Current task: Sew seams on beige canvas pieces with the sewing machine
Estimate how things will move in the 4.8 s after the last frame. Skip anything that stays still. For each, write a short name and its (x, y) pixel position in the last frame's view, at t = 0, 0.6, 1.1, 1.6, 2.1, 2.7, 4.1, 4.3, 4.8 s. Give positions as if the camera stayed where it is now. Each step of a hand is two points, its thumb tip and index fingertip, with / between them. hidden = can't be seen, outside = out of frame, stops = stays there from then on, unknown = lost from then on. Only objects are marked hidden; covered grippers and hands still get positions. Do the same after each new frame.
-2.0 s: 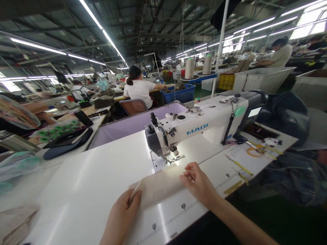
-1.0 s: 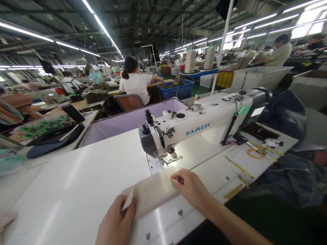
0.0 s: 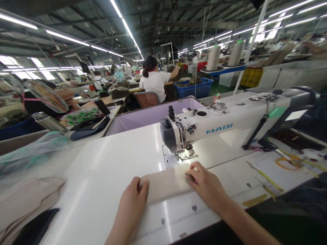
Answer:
folded beige canvas piece: (167, 184) (168, 184) (171, 170) (171, 164) (171, 165) (171, 164) (170, 160) stops
small metal thread snips: (190, 177) (191, 179) (187, 188) (185, 183) (184, 181) (185, 179) (185, 177) stops
left hand: (146, 181)/(143, 190) (144, 184)/(146, 182) (168, 163)/(166, 155) (172, 153)/(172, 150) (171, 152)/(171, 150) (169, 151)/(170, 152) (173, 165)/(179, 159) (173, 164)/(178, 158) (173, 164)/(176, 157)
right hand: (190, 178)/(188, 179) (192, 179)/(189, 179) (187, 186)/(184, 185) (184, 184)/(181, 178) (183, 183)/(181, 177) (183, 181)/(184, 179) (187, 175)/(181, 172) stops

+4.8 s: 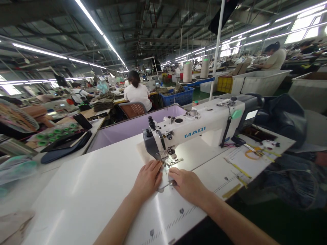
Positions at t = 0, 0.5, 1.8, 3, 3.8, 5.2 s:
folded beige canvas piece: (157, 169) (140, 192) (141, 192) (139, 174) (140, 172) (158, 191)
small metal thread snips: (173, 183) (174, 185) (175, 186) (173, 178) (174, 178) (178, 175)
left hand: (161, 173)/(164, 165) (163, 178)/(170, 179) (168, 184)/(170, 177) (163, 172)/(166, 167) (163, 173)/(166, 166) (141, 184)/(137, 190)
right hand: (175, 182)/(169, 179) (176, 184)/(169, 181) (175, 184)/(171, 183) (173, 179)/(171, 177) (176, 178)/(171, 178) (173, 185)/(171, 170)

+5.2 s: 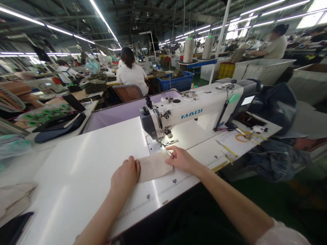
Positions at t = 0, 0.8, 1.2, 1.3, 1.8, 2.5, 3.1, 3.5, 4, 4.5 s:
folded beige canvas piece: (152, 167) (153, 167) (152, 168) (152, 168) (140, 172) (137, 163) (138, 163) (139, 164) (137, 157) (136, 149)
small metal thread snips: (171, 154) (171, 156) (170, 158) (170, 158) (175, 171) (168, 161) (169, 161) (170, 164) (166, 159) (166, 155)
left hand: (137, 161)/(133, 166) (140, 163)/(134, 168) (141, 165)/(133, 169) (141, 165)/(132, 169) (157, 165)/(161, 157) (161, 155)/(162, 148) (161, 157)/(163, 148) (162, 165)/(166, 156) (161, 161)/(163, 155) (158, 151)/(160, 148)
right hand: (166, 162)/(165, 150) (166, 167)/(166, 149) (167, 169)/(164, 148) (168, 169)/(164, 148) (172, 171)/(171, 173) (169, 161)/(164, 161) (169, 161)/(163, 161) (171, 164)/(165, 163) (168, 158)/(163, 158) (167, 154)/(161, 155)

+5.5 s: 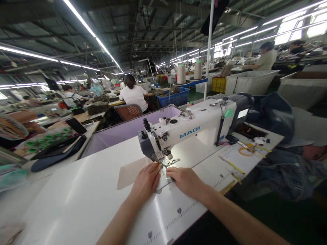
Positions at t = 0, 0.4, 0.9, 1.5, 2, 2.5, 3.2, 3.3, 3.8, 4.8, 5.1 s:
folded beige canvas piece: (137, 172) (170, 207) (170, 207) (164, 193) (164, 191) (164, 191) (158, 197) (163, 208) (168, 211) (168, 206) (169, 206)
small metal thread snips: (170, 179) (174, 186) (174, 188) (169, 178) (169, 182) (176, 190) (177, 185) (178, 187) (170, 187) stops
left hand: (159, 173)/(162, 167) (165, 190)/(170, 185) (165, 194)/(169, 183) (164, 183)/(164, 176) (164, 184)/(162, 170) (169, 207)/(168, 189) (157, 184)/(154, 170) (166, 196)/(161, 177) (174, 198)/(167, 173) (172, 193)/(167, 170) (173, 194)/(166, 172)
right hand: (172, 177)/(165, 177) (175, 186)/(167, 184) (176, 189)/(169, 186) (170, 178)/(164, 178) (172, 181)/(165, 180) (179, 191)/(170, 186) (179, 185)/(172, 185) (178, 187)/(171, 186) (174, 187)/(166, 183) stops

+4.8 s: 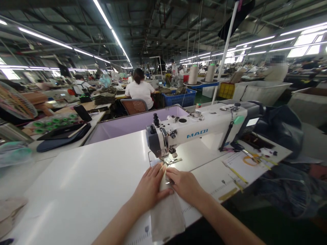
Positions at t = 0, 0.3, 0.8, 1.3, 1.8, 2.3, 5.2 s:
folded beige canvas piece: (166, 203) (167, 203) (165, 193) (162, 182) (162, 183) (158, 187) hidden
small metal thread snips: (170, 182) (170, 182) (172, 185) (168, 175) (168, 176) (181, 175) hidden
left hand: (171, 191)/(168, 168) (171, 192)/(167, 170) (171, 200)/(168, 177) (168, 186)/(166, 169) (167, 186)/(165, 167) (163, 192)/(162, 172) outside
right hand: (172, 183)/(165, 177) (173, 184)/(166, 179) (175, 185)/(167, 180) (170, 175)/(165, 175) (170, 176)/(164, 175) (180, 174)/(176, 175) unknown

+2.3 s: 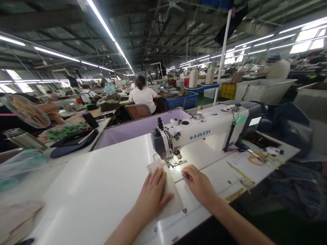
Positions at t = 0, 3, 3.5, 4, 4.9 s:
small metal thread snips: (187, 176) hidden hidden hidden (214, 193)
stack of beige canvas pieces: hidden outside outside (55, 189) (188, 226)
left hand: (170, 193)/(168, 174) outside outside (18, 226)/(40, 197) outside/(204, 232)

